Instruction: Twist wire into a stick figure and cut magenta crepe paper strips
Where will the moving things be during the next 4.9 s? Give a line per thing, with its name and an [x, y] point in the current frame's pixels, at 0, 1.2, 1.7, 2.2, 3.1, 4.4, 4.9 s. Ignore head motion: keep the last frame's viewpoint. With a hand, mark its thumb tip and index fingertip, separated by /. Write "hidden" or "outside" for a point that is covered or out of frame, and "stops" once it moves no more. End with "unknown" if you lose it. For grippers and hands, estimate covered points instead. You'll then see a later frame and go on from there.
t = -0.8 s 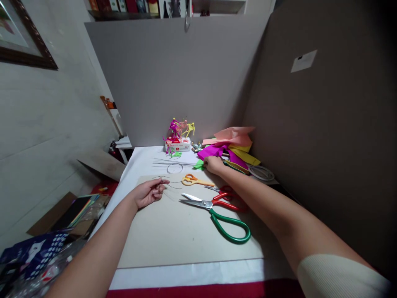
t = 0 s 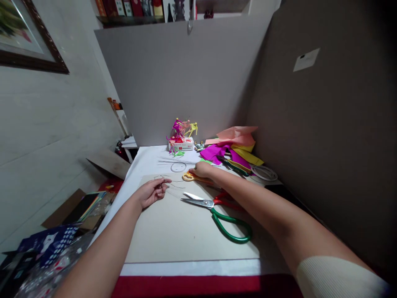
twisted wire stick figure: [170, 185] [171, 202] [174, 197] [174, 191] [178, 204] [191, 199] [191, 203]
large red and green scissors: [217, 207] [217, 207] [217, 207] [217, 207] [222, 185] [231, 188] [231, 188]
small yellow scissors: [191, 177] [191, 177] [191, 177] [191, 177] [211, 173] [212, 169] [212, 169]
left hand: [165, 179]/[171, 181] [170, 196]/[170, 204] [173, 191]/[174, 199] [171, 187]/[175, 190] [181, 198]/[176, 204] [186, 201]/[185, 194] [189, 206]/[189, 201]
right hand: [194, 172]/[195, 169] [179, 201]/[175, 197] unknown

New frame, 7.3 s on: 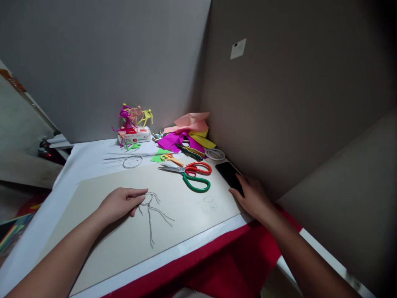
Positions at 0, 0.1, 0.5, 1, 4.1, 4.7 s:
left hand: [146, 197]/[147, 192] [145, 195]/[145, 191] [141, 192]/[140, 189] [137, 193]/[136, 189] unknown
right hand: [233, 187]/[237, 175] [232, 187]/[233, 172] [234, 187]/[233, 170] [248, 187]/[242, 178] [241, 173]/[238, 167] [246, 178]/[245, 171]

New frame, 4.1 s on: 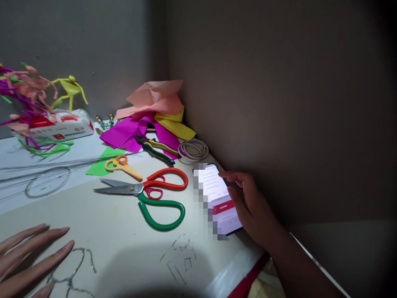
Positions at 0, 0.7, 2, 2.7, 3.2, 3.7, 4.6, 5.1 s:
right hand: [232, 189]/[227, 177] [241, 198]/[239, 188] [215, 252]/[212, 228] outside outside outside outside outside

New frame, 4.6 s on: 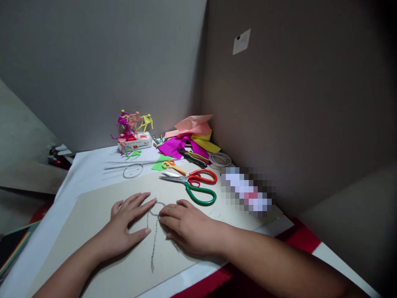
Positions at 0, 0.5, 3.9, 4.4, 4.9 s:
left hand: [147, 226]/[156, 202] [149, 228]/[157, 205] [149, 219]/[157, 202] stops

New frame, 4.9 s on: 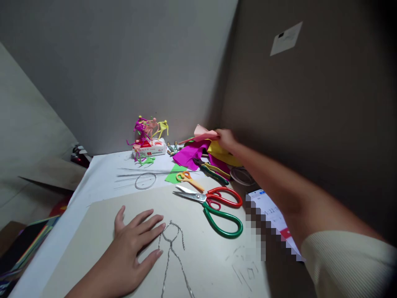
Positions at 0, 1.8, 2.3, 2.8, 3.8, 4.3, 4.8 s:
peach crepe paper: [204, 133] [221, 132] [222, 136] [248, 163] stops
yellow crepe paper: [222, 153] [222, 153] [222, 153] [216, 137] [224, 149] [217, 142] [227, 166]
right hand: [213, 137]/[214, 136] [221, 131]/[223, 125] [215, 135]/[216, 130] [220, 126]/[220, 127] [218, 135]/[219, 130] [220, 123]/[222, 120] [212, 139]/[213, 135]

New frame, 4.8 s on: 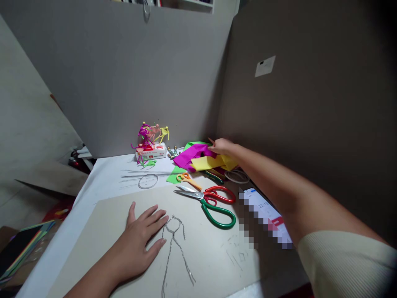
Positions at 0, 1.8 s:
magenta crepe paper: [191, 155] [180, 182]
left hand: [160, 238]/[172, 218] [132, 212]/[136, 188]
right hand: [209, 143]/[210, 141] [168, 156]/[168, 147]

